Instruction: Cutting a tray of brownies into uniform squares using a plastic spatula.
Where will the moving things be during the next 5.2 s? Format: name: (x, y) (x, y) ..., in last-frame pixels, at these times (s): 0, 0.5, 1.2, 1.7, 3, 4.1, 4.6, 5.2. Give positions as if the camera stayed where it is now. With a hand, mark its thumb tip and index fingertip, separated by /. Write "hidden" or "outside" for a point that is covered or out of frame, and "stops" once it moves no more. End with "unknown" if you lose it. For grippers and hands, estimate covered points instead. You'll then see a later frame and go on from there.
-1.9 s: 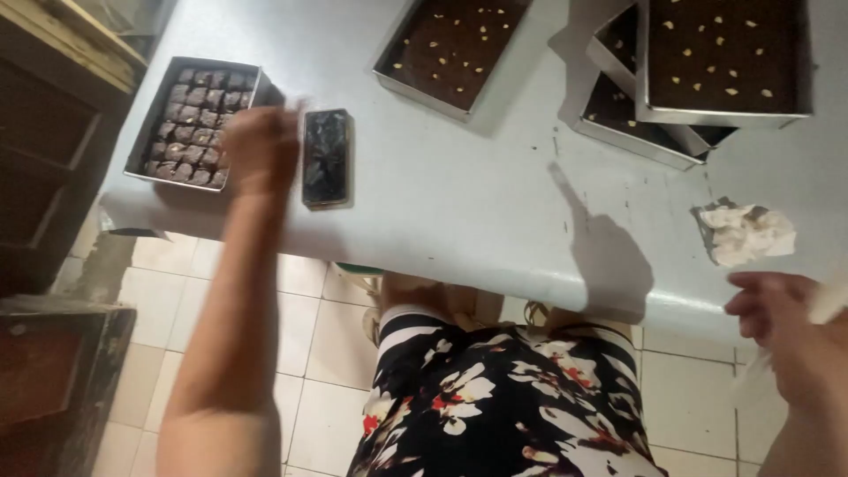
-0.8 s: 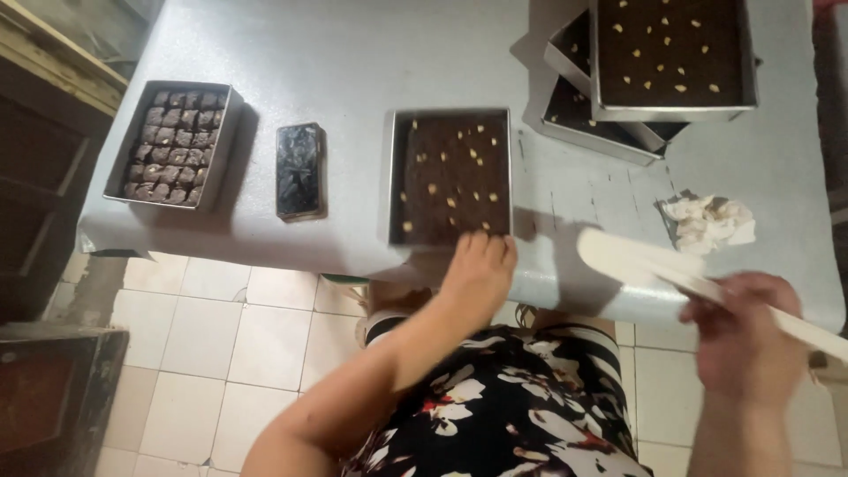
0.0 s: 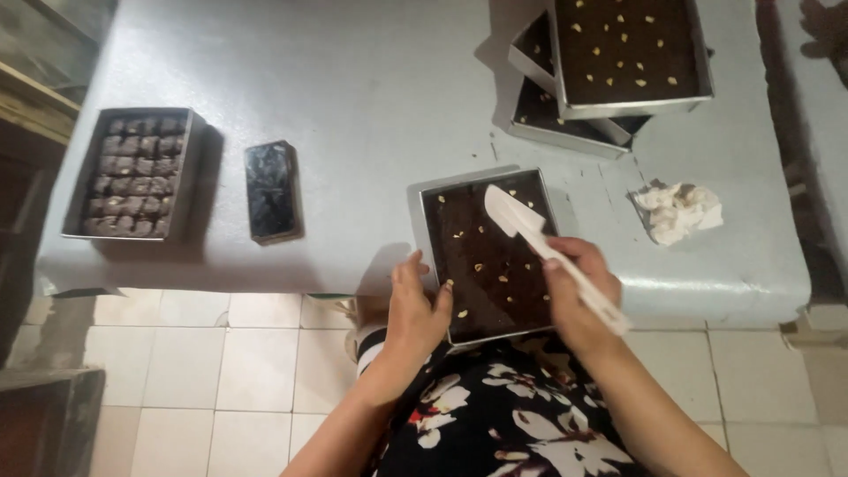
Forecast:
white plastic spatula: (554, 257) (521, 258) (512, 257) (486, 262) (487, 271) (517, 258) (510, 262) (496, 261)
left hand: (446, 292)/(420, 257) (401, 186)/(410, 197) (420, 201)/(418, 194) stops
right hand: (543, 262)/(544, 245) (513, 269)/(512, 251) (504, 267)/(503, 248) (476, 267)/(478, 250) (476, 274)/(477, 258) (512, 267)/(509, 254) (505, 267)/(502, 258) (492, 266)/(493, 252)

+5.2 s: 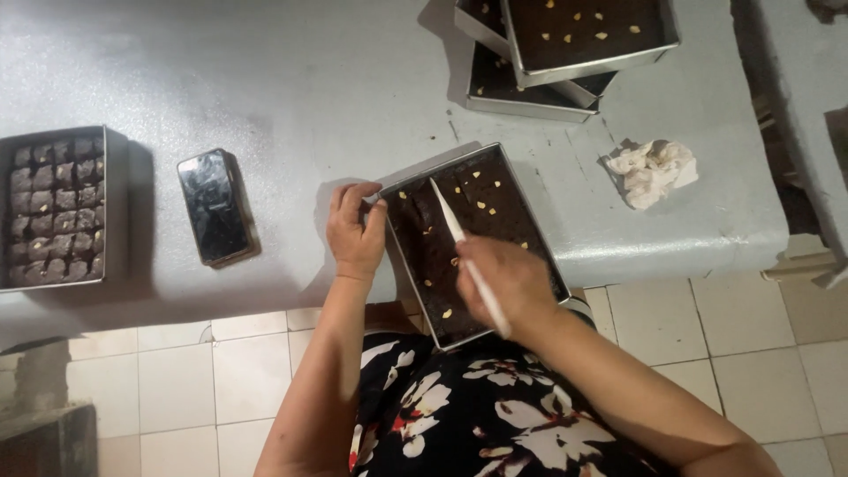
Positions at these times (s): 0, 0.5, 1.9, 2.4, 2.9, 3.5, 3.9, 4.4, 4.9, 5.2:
metal tray of nut-topped brownies: (470, 244) (470, 244) (444, 238) (443, 231) (432, 218) stops
white plastic spatula: (469, 258) (528, 236) (557, 249) (522, 218) (451, 218) (406, 231) (400, 235) (456, 220) (450, 223) (445, 217)
left hand: (382, 202)/(380, 190) (384, 203)/(382, 190) (400, 326)/(348, 291) (372, 291)/(349, 263) (383, 256)/(373, 235) (355, 202)/(351, 194) stops
right hand: (466, 264)/(465, 249) (521, 244)/(520, 231) (567, 252)/(572, 246) (543, 212)/(540, 212) (445, 229)/(447, 217) (402, 241)/(401, 231) (396, 245)/(394, 236) (452, 230)/(454, 223) (448, 235)/(447, 227) (440, 231)/(440, 219)

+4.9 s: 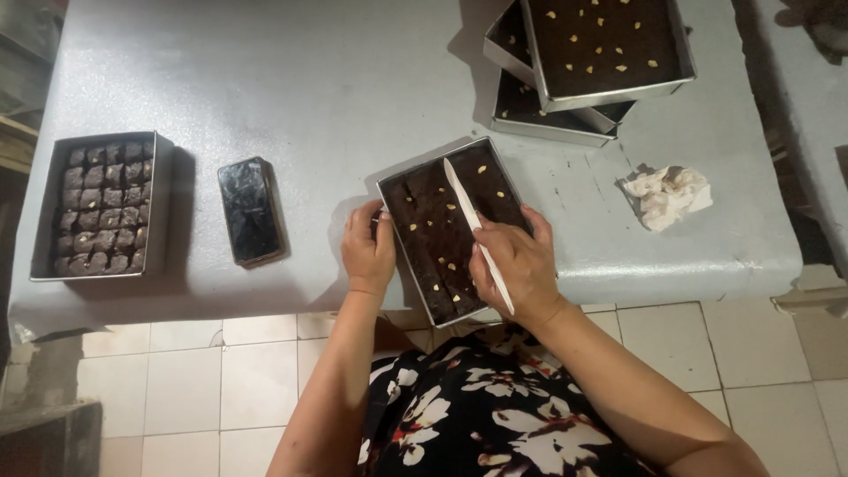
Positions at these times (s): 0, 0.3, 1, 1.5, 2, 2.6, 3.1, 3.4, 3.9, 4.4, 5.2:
white plastic spatula: (478, 236) (473, 231) (455, 245) (504, 218) (510, 216) (440, 274) (453, 295) (462, 321) (494, 303) (473, 267) (505, 327)
left hand: (385, 215)/(382, 205) (384, 216)/(382, 207) (386, 216)/(382, 207) (387, 217)/(381, 207) (394, 229)/(384, 211) (397, 229)/(385, 209) (399, 230)/(386, 210) (375, 221)/(368, 200) stops
right hand: (476, 248)/(476, 240) (468, 243)/(468, 233) (451, 257)/(450, 248) (500, 228)/(501, 221) (503, 225)/(507, 214) (439, 281)/(438, 275) (449, 301)/(452, 296) (455, 328)/(459, 324) (490, 308)/(492, 305) (468, 275)/(471, 273) (497, 329)/(498, 323)

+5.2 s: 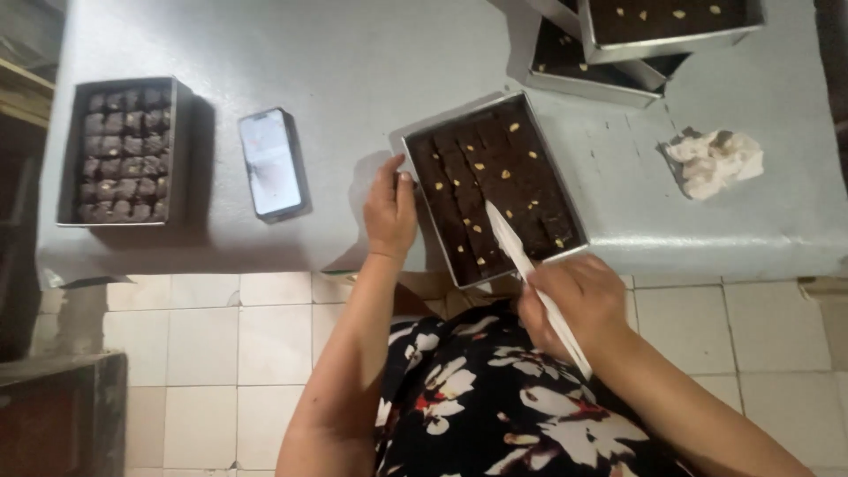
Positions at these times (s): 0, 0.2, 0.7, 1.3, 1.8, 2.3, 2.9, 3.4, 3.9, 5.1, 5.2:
white plastic spatula: (535, 288) (528, 298) (634, 178) (638, 192) (637, 197) (637, 197) (554, 193) (537, 216) (543, 254) (570, 225) (562, 235)
left hand: (403, 177)/(402, 158) (403, 178)/(402, 159) (405, 184)/(407, 171) (419, 178)/(410, 183) (417, 178)/(405, 195) (408, 180)/(396, 158) (405, 190)/(395, 152) (405, 189)/(395, 153) (406, 190)/(397, 154) (407, 179)/(412, 156) (408, 180)/(413, 156)
right hand: (526, 289)/(528, 283) (520, 305)/(522, 305) (661, 182)/(660, 192) (644, 223)/(647, 232) (639, 222)/(638, 204) (662, 202)/(667, 208) (547, 201)/(548, 194) (526, 220)/(531, 213) (534, 262)/(537, 260) (557, 229)/(567, 226) (556, 243)/(561, 243)

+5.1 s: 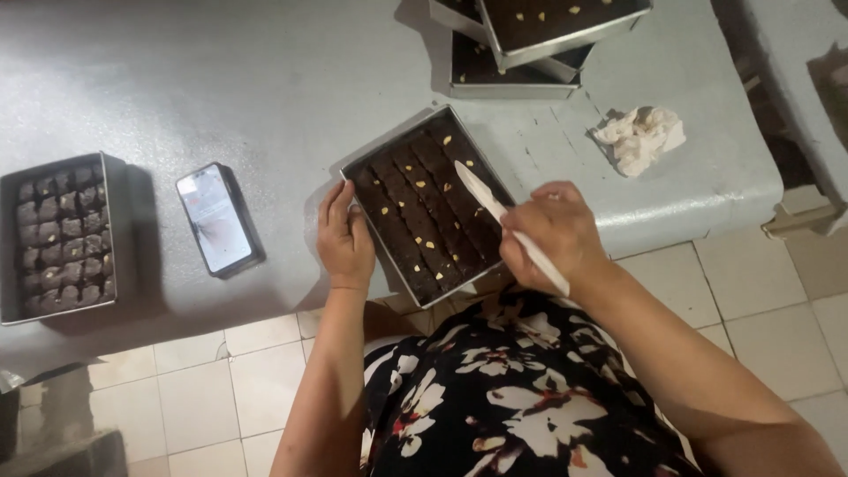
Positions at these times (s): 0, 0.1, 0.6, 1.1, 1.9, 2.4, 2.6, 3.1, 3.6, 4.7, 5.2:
white plastic spatula: (511, 228) (507, 238) (537, 274) (576, 240) (440, 228) (432, 226) (428, 222) (438, 229) (408, 239) (405, 255) (398, 246)
left hand: (352, 210)/(351, 187) (354, 210)/(353, 187) (341, 193)/(339, 183) (337, 214)/(339, 195) (320, 214)/(319, 202) (328, 216)/(319, 199) (330, 217)/(321, 200) (330, 218)/(320, 200) (324, 217)/(318, 200) (332, 218)/(321, 201) (332, 218)/(322, 202)
right hand: (500, 233)/(509, 229) (503, 246)/(508, 246) (527, 277)/(532, 276) (571, 245)/(575, 239) (439, 237)/(439, 234) (429, 234)/(429, 231) (426, 228)/(426, 226) (429, 236)/(439, 233) (403, 251)/(402, 246) (398, 262)/(401, 257) (395, 259)/(404, 258)

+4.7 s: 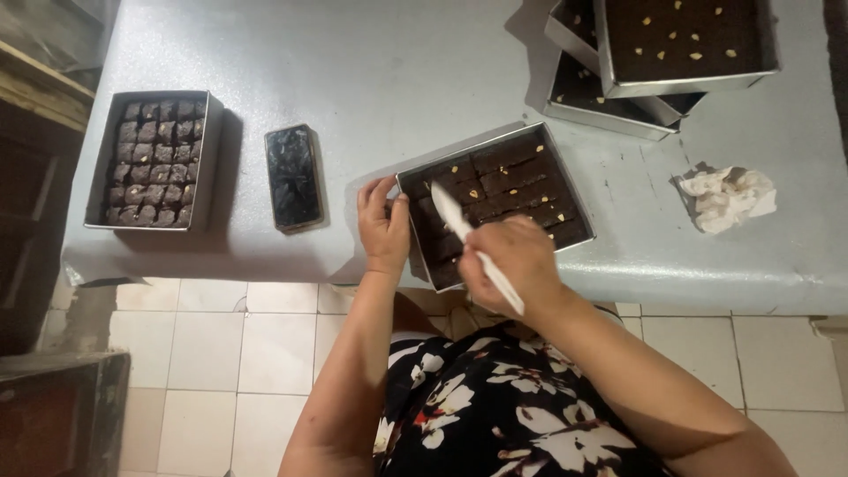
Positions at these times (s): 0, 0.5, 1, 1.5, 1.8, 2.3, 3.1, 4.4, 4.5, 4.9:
metal tray of nut-topped brownies: (493, 207) (493, 207) (493, 207) (493, 207) (493, 207) (493, 207) (476, 204) (510, 216) stops
white plastic spatula: (476, 248) (468, 238) (513, 232) (535, 221) (530, 217) (572, 208) (625, 217) (527, 239) (522, 238) (540, 254)
left hand: (402, 198)/(396, 179) (403, 198)/(398, 180) (400, 196)/(394, 177) (401, 195)/(395, 176) (401, 194)/(395, 176) (401, 194)/(395, 177) (430, 269)/(402, 250) (409, 191)/(409, 173) stops
right hand: (467, 252)/(471, 248) (462, 249)/(470, 251) (500, 239)/(502, 235) (525, 231)/(529, 233) (522, 223)/(528, 225) (565, 215)/(571, 213) (623, 218)/(627, 213) (520, 247)/(522, 243) (515, 247)/(517, 243) (531, 260)/(536, 256)

